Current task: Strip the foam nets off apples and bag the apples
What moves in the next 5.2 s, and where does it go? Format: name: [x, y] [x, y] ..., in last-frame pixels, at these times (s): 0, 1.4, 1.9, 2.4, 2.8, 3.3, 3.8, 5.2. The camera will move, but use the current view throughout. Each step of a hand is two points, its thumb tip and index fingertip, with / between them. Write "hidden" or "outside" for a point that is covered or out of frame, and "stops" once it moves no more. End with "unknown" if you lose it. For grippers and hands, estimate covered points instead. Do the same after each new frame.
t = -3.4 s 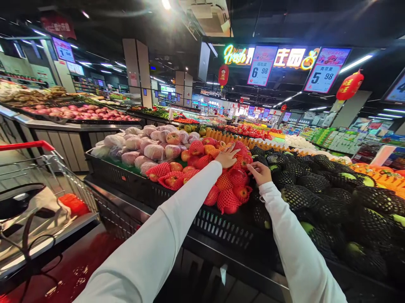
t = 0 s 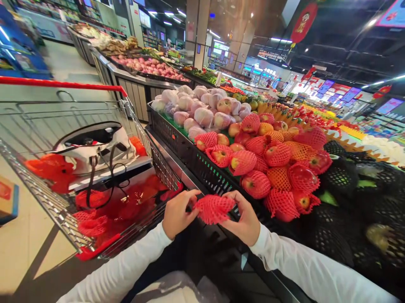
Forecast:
red foam net: [214, 209] [214, 225] [218, 227] [216, 229] [220, 222] [225, 209] [234, 209] [193, 194]
red apple: [237, 149] [237, 149] [238, 148] [239, 147] [238, 142] [211, 146] [213, 208] [193, 188]
left hand: [196, 204]/[200, 196] [209, 135]/[209, 132] [245, 151]/[236, 147] [240, 152]/[234, 146] [242, 152]/[241, 131] [229, 158]/[205, 131] [224, 229]/[212, 192] [180, 189]/[199, 188]
right hand: [218, 217]/[226, 208] [224, 233]/[214, 231] [222, 232]/[208, 223] [220, 234]/[204, 226] unknown

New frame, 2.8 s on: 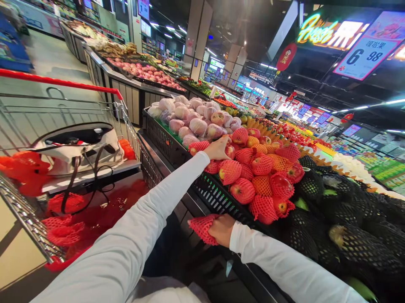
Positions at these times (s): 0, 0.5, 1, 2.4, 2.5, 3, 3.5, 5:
red foam net: [208, 225] [214, 212] [222, 213] [184, 197] [184, 199] [203, 216] [208, 225] [203, 240]
red apple: [228, 151] [205, 154] [203, 210] [184, 192] [185, 195] [199, 214] [196, 215] [206, 216]
left hand: [231, 161]/[231, 142] [220, 165]/[200, 140] [212, 229]/[203, 195] [172, 192]/[190, 192] [174, 193]/[191, 194] [197, 224]/[205, 202] [196, 243]/[203, 201] [189, 253]/[188, 233]

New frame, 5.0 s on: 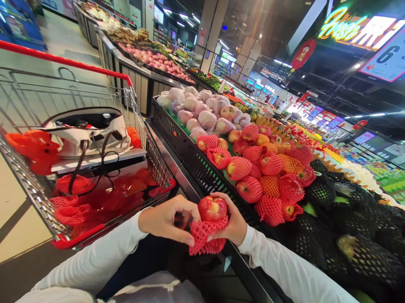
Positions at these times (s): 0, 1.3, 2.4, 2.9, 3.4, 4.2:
red foam net: [208, 236] [201, 207] [204, 208] [203, 222] [235, 135] [238, 149]
red apple: [213, 212] [204, 205] [205, 215] [206, 227] [233, 136] [238, 149]
left hand: [194, 248]/[192, 227] [191, 205]/[200, 186] unknown
right hand: [210, 248]/[213, 197] [217, 205]/[215, 201] [217, 202]/[217, 200] [217, 224]/[206, 212] [200, 258]/[187, 260] [200, 240]/[195, 239]

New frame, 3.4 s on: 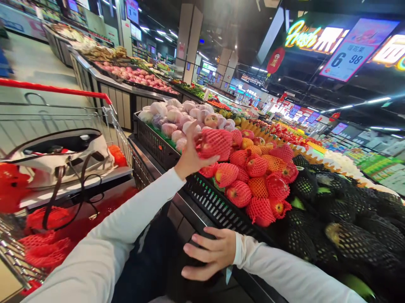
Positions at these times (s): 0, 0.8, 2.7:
red foam net: [216, 144] [224, 155] [224, 155]
red apple: [214, 145] [224, 155] [224, 155]
red-yellow apple: [208, 153] [209, 152] [201, 269]
left hand: [219, 160]/[205, 127] [207, 157]/[211, 152] [105, 205]/[76, 223]
right hand: [195, 275]/[181, 279] [193, 256]/[187, 256] [193, 268]/[186, 260]

